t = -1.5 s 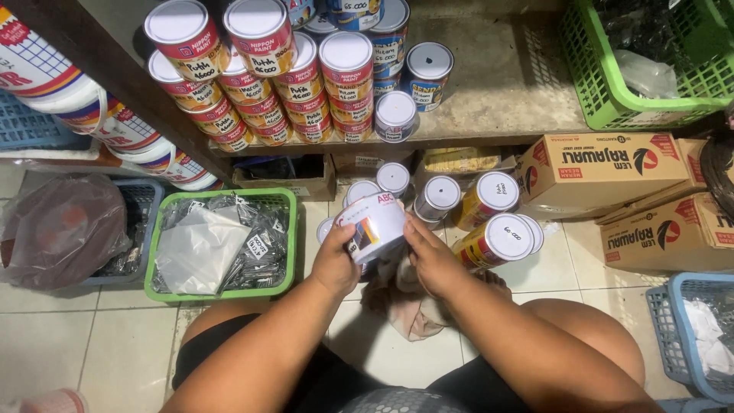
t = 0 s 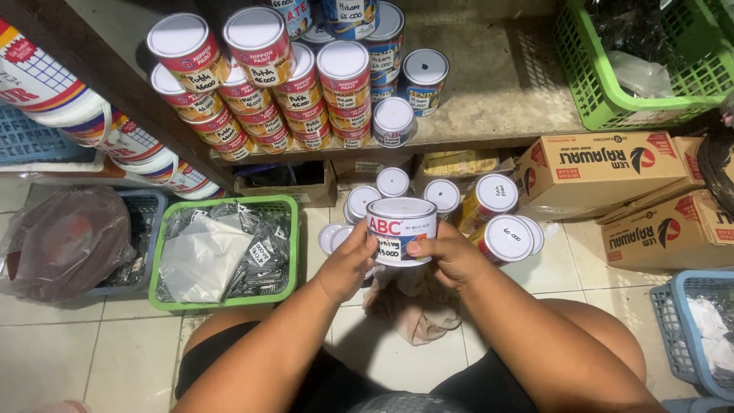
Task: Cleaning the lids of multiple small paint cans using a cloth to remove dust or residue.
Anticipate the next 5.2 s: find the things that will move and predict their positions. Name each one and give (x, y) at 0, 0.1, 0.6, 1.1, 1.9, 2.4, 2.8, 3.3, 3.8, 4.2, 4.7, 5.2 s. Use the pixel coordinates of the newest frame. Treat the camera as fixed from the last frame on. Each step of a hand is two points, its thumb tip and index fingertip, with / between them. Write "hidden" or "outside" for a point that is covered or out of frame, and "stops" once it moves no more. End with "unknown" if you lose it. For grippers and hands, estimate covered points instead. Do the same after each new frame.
white ABC paint can: (401, 231) (397, 233) (403, 233) (418, 213) (416, 215) (406, 222) (407, 222) (392, 229) (405, 208) (412, 204) (418, 187) (411, 155)
beige cleaning cloth: (413, 305) (413, 306) (417, 306) (414, 296) (416, 299) (415, 305) (414, 305) (411, 309) (406, 295) stops
left hand: (377, 234)/(390, 212) (374, 234)/(385, 213) (385, 239)/(391, 221) (379, 232)/(376, 217) (376, 233)/(378, 218) (382, 235)/(381, 222) (371, 232)/(372, 223) (357, 224)/(363, 217) (372, 226)/(370, 224) (368, 226)/(357, 224) (401, 224)/(384, 182) (410, 199)/(376, 149)
right hand: (402, 251)/(393, 219) (393, 256)/(387, 219) (397, 260)/(394, 216) (394, 244)/(427, 198) (396, 250)/(426, 201) (398, 261)/(425, 193) (397, 264)/(423, 192) (378, 271)/(410, 199) (384, 243)/(424, 186) (391, 240)/(434, 181) (391, 217)/(427, 163) (408, 169)/(435, 138)

